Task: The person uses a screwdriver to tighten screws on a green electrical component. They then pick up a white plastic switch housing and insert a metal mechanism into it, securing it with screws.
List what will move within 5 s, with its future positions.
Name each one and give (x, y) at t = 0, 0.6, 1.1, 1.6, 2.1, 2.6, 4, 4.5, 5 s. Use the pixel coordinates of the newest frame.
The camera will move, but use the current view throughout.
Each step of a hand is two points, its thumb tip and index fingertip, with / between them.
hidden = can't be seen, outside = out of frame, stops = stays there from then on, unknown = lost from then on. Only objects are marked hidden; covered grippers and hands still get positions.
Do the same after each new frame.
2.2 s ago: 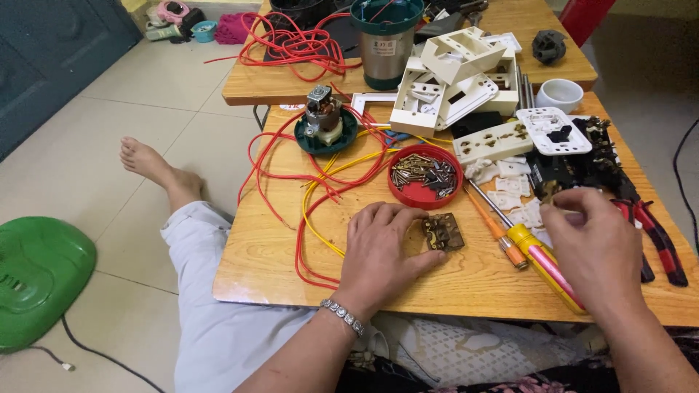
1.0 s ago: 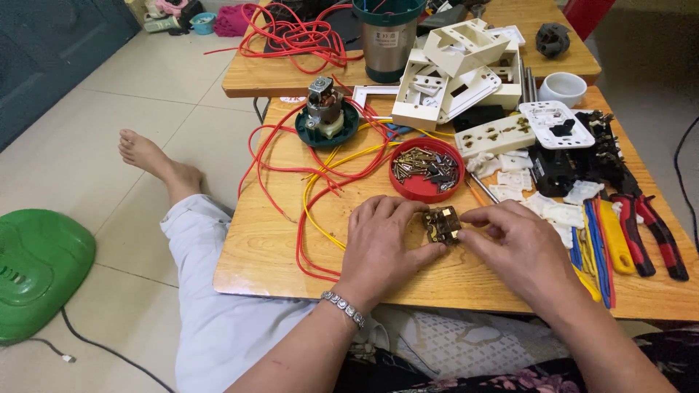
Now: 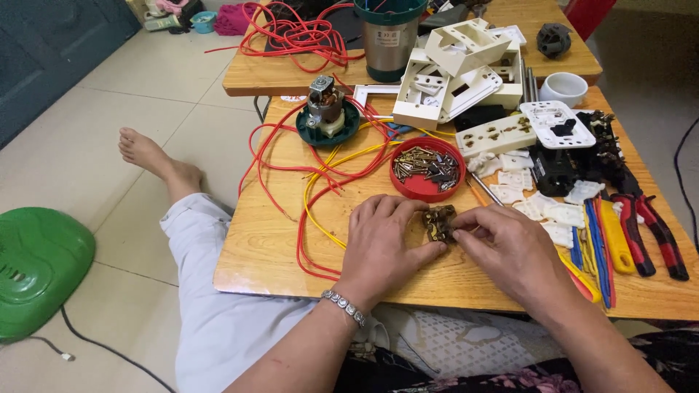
dark socket mechanism with brass contacts: (440, 224) (442, 225) (438, 225) (436, 222) (438, 218) (438, 218) (414, 194) (437, 208) (446, 219)
white switch plate with black switch: (557, 124) (557, 124) (557, 124) (557, 124) (557, 124) (562, 115) (445, 228) (453, 245) (453, 245)
left hand: (445, 246)/(427, 209) (446, 246)/(427, 209) (441, 246)/(426, 205) (441, 243)/(422, 203) (440, 243)/(420, 196) (445, 240)/(421, 193) (422, 218)/(399, 181) (438, 236)/(422, 191) (444, 228)/(436, 201)
right hand: (460, 239)/(456, 231) (463, 236)/(465, 214) (459, 236)/(462, 228) (467, 238)/(462, 226) (522, 201)/(525, 185) (567, 149)/(577, 131) (464, 231)/(484, 217) (479, 223)/(470, 187) (473, 228)/(458, 204)

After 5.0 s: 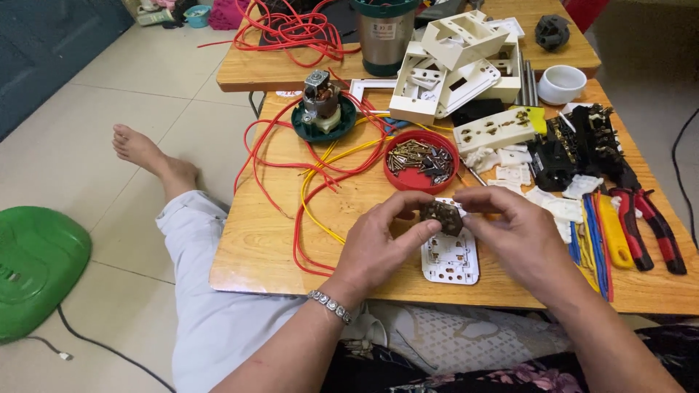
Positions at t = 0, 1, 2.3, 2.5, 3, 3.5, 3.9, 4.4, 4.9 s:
dark socket mechanism with brass contacts: (443, 217) (460, 194) (481, 211) (481, 210) (483, 204) (465, 223) (449, 224) (445, 231) (456, 230)
white switch plate with black switch: (450, 242) (450, 242) (450, 245) (451, 244) (437, 232) (450, 249) (448, 249) (450, 255) (451, 254)
left hand: (441, 227)/(433, 200) (425, 187)/(446, 202) (429, 240)/(445, 207) (423, 238)/(443, 214) (437, 248)/(421, 234) (413, 227)/(414, 219) (410, 240)/(420, 213) (444, 261)/(431, 201) (441, 255)/(424, 212)
right hand: (470, 226)/(455, 203) (484, 209)/(471, 191) (507, 214)/(494, 218) (505, 214)/(495, 218) (507, 207)/(497, 211) (483, 222)/(481, 229) (464, 220)/(467, 236) (461, 225)/(466, 240) (474, 223)/(475, 237)

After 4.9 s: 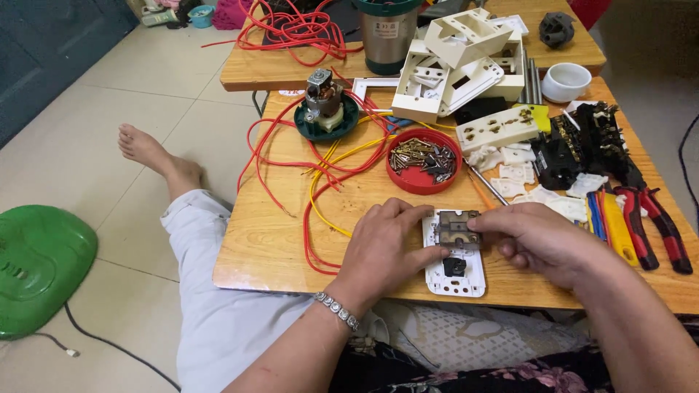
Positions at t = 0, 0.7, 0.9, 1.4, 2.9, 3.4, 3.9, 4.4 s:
dark socket mechanism with brass contacts: (459, 229) (455, 233) (454, 234) (455, 236) (445, 208) stops
white switch plate with black switch: (453, 253) (454, 254) (454, 254) (455, 254) (440, 222) stops
left hand: (444, 254)/(427, 211) (445, 257)/(428, 219) (444, 258)/(427, 219) (443, 258)/(428, 221) (437, 216)/(438, 202) stops
right hand: (477, 223)/(478, 236) (470, 228)/(467, 235) (470, 229)/(466, 235) (470, 234)/(469, 234) (472, 212)/(462, 192) (448, 214)/(441, 203) (457, 210)/(447, 205) (453, 215)/(444, 206)

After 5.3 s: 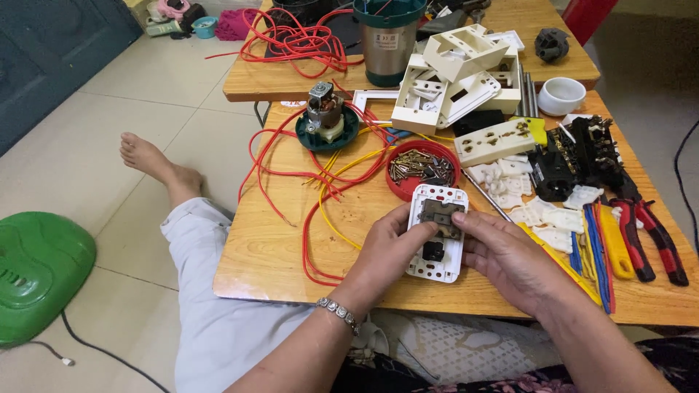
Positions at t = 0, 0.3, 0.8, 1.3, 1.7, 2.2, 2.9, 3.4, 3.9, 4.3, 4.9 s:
dark socket mechanism with brass contacts: (441, 218) (441, 220) (440, 217) (441, 221) (447, 229) (471, 196) (361, 197) (381, 203) (397, 205) stops
white switch plate with black switch: (436, 234) (436, 235) (436, 233) (435, 237) (439, 244) (454, 194) (353, 192) (379, 197) (393, 198) stops
round red dish of screws: (424, 170) (424, 170) (424, 170) (424, 170) (424, 170) (424, 170) (424, 170) (446, 199) (449, 206) stops
left hand: (436, 230)/(430, 207) (433, 232)/(433, 209) (435, 230)/(428, 206) (439, 232)/(431, 208) (443, 238)/(440, 215) (395, 189)/(417, 194) (372, 188)/(368, 190) (379, 203)/(387, 193) (397, 208)/(401, 194) (405, 199)/(397, 192) (406, 201)/(399, 191)
right hand: (452, 211)/(442, 219) (455, 211)/(446, 221) (449, 219)/(441, 218) (451, 217)/(446, 214) (454, 221)/(452, 218) (491, 194)/(487, 197) (432, 202)/(434, 185) (486, 226)/(478, 219) (469, 227)/(467, 227) (457, 232)/(454, 232) (450, 231)/(445, 229)

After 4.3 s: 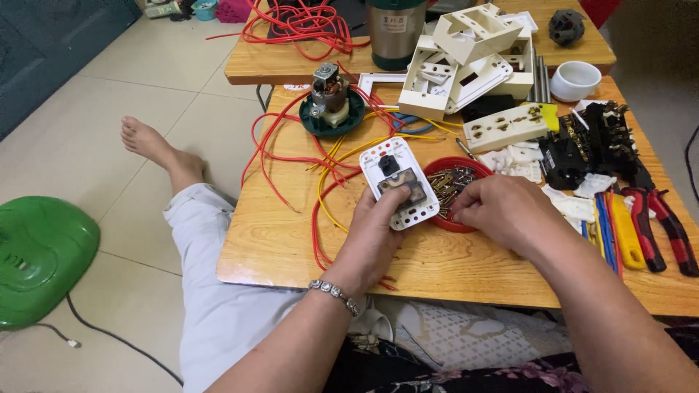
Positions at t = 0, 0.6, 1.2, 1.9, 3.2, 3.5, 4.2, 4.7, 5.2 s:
dark socket mechanism with brass contacts: (402, 190) (403, 190) (413, 197) (415, 197) (415, 199) (414, 198) (413, 196) (408, 192) (405, 190)
small metal screw: hidden hidden (449, 187) (437, 189) (435, 191) (434, 190) (433, 189) (455, 187) hidden
left hand: (412, 185)/(403, 178) (413, 187)/(405, 177) (421, 199)/(413, 185) (427, 201)/(418, 187) (429, 203)/(420, 190) (427, 203)/(419, 190) (423, 199)/(416, 185) (419, 188)/(413, 178) (401, 180)/(405, 179)
right hand: (464, 220)/(461, 220) (458, 218)/(452, 217) (457, 193)/(452, 187) (440, 198)/(438, 195) (442, 199)/(440, 198) (441, 200)/(441, 197) (437, 192)/(442, 191) (464, 196)/(461, 192) (468, 222)/(462, 219)

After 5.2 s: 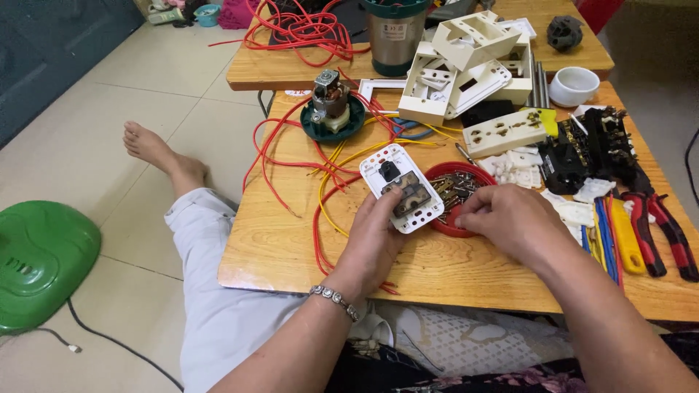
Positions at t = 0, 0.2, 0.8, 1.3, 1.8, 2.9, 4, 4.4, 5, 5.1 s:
small metal screw: hidden hidden hidden (464, 201) (432, 198) (428, 193) (423, 217) (440, 204) (439, 199) (445, 197)
left hand: (402, 185)/(407, 184) (408, 187)/(411, 184) (415, 198)/(397, 178) (415, 195)/(394, 181) (415, 195)/(392, 180) (413, 195)/(388, 178) (411, 194)/(388, 181) (416, 197)/(391, 181) stops
right hand: (469, 227)/(463, 223) (466, 229)/(469, 227) (466, 222)/(467, 221) (475, 209)/(475, 207) (439, 203)/(438, 200) (434, 202)/(434, 200) (432, 228)/(425, 215) (445, 209)/(444, 201) (446, 206)/(447, 200) (449, 206)/(449, 196)

